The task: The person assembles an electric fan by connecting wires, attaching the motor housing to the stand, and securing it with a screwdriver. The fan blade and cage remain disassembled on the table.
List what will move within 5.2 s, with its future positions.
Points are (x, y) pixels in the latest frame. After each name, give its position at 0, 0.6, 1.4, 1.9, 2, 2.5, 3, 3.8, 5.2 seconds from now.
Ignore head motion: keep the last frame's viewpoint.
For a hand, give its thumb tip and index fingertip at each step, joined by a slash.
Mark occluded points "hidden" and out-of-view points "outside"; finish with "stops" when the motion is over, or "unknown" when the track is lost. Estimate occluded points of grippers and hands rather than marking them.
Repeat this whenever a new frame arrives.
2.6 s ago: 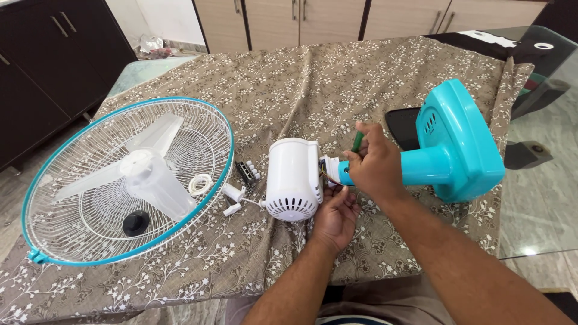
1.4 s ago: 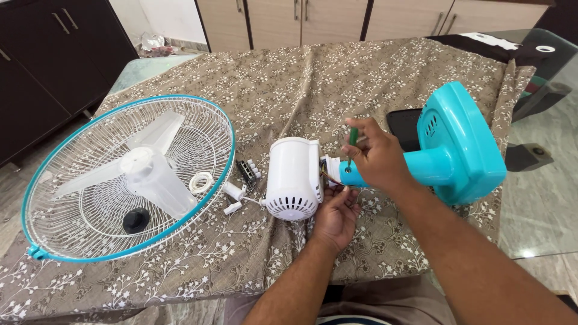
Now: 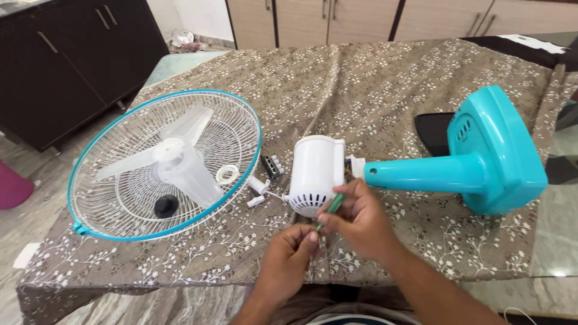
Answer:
teal fan stand with white motor housing: (420, 173) (420, 173) (420, 173) (420, 173) (420, 173) (420, 173) (419, 176) (434, 178) (453, 181)
green screwdriver: (331, 210) (230, 235) (235, 231) stops
small white plastic knob: (256, 201) (256, 201) (265, 204) (342, 228) (361, 230) (405, 215) (413, 211) (425, 204) (424, 199)
left hand: (314, 232)/(322, 234) (229, 240)/(217, 231) (263, 210)/(260, 199) (345, 237)/(340, 225) (361, 237)/(355, 225) (350, 213)/(352, 199) (324, 168)/(305, 178) (348, 173)/(307, 144) (330, 191)/(322, 177)
right hand: (324, 216)/(334, 191) (333, 242)/(340, 240) (366, 223)/(372, 224) (371, 226)/(371, 223) (383, 234)/(370, 223) (395, 215)/(385, 213) (406, 187)/(397, 201) (436, 181)/(419, 192) (455, 172)/(426, 183)

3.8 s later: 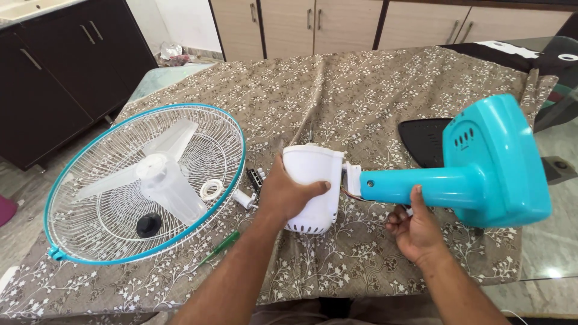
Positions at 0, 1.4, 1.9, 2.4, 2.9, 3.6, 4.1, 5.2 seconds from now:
teal fan stand with white motor housing: (414, 186) (431, 189) (427, 186) (426, 178) (427, 179) (450, 178) stops
small white plastic knob: (408, 211) (407, 207) (409, 204) (412, 201) (412, 203) (418, 164) (392, 162) (387, 166)
left hand: (328, 186)/(287, 157) (309, 206)/(303, 190) (318, 208)/(310, 200) (312, 185)/(302, 174) (313, 199)/(298, 175) (346, 236)/(310, 179) (347, 240)/(318, 183) (345, 235)/(319, 182)
right hand: (417, 188)/(403, 200) (434, 178)/(408, 191) (427, 185)/(408, 187) (428, 184)/(412, 183) (426, 186)/(411, 186) (406, 161)/(420, 153) (389, 162)/(395, 154) (405, 167)/(393, 170)

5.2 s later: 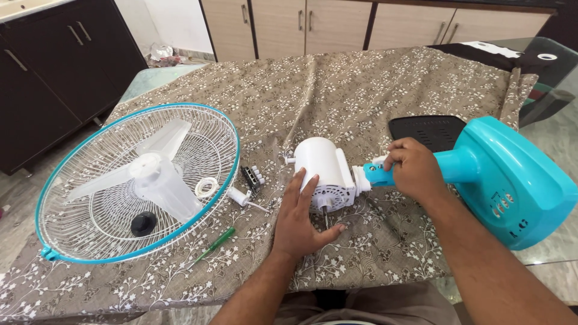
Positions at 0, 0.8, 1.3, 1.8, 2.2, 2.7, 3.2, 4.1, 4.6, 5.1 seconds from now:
teal fan stand with white motor housing: (440, 167) (434, 167) (433, 167) (448, 168) (438, 167) (446, 165) (443, 165) (451, 169) (410, 173) (410, 173)
green screwdriver: (214, 245) (214, 245) (214, 245) (214, 245) (214, 245) (214, 245) (214, 245) (214, 245) (214, 245) (268, 215)
small white plastic knob: (380, 160) (376, 163) (378, 158) (379, 159) (376, 159) (378, 162) (379, 163) (394, 149) (374, 213) (370, 210)
left hand: (342, 227)/(315, 176) (340, 226)/(315, 176) (339, 226)/(314, 176) (340, 226)/(315, 177) (340, 226)/(315, 177) (366, 184)/(354, 159) (365, 194)/(355, 171) (367, 173)/(364, 155) (257, 238)/(252, 225) (270, 230)/(267, 212)
right hand: (398, 162)/(386, 165) (392, 171)/(377, 159) (391, 175)/(379, 170) (395, 165)/(388, 161) (374, 163)/(378, 155) (376, 166)/(381, 158) (382, 166)/(374, 159) (392, 150)/(388, 148) (368, 217)/(370, 208) (365, 223)/(368, 212)

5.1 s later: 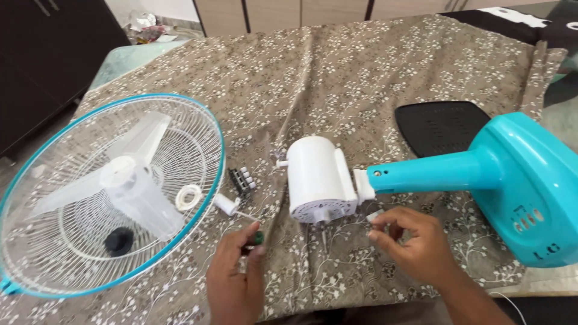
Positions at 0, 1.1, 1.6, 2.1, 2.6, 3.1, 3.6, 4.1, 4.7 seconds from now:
teal fan stand with white motor housing: (423, 174) (421, 177) (425, 159) (429, 160) (432, 163) (430, 162) (427, 160) (414, 164) (414, 164)
green screwdriver: (256, 239) (427, 138) (411, 140) (396, 145) (400, 151) (436, 164) (419, 213) (370, 183) (257, 228)
left hand: (260, 247)/(256, 227) (378, 206)/(369, 178) (377, 201)/(366, 176) (374, 202)/(361, 181) (374, 204)/(364, 178) (379, 203)/(370, 175) (397, 190)/(389, 140) (359, 199)/(364, 184) (262, 245)/(248, 226)
right hand: (370, 236)/(373, 223) (427, 149)/(447, 123) (409, 164)/(438, 138) (386, 169)/(406, 153) (386, 173)/(407, 157) (423, 181)/(464, 162) (415, 219)/(438, 198) (389, 199)/(401, 180) (369, 237)/(373, 225)

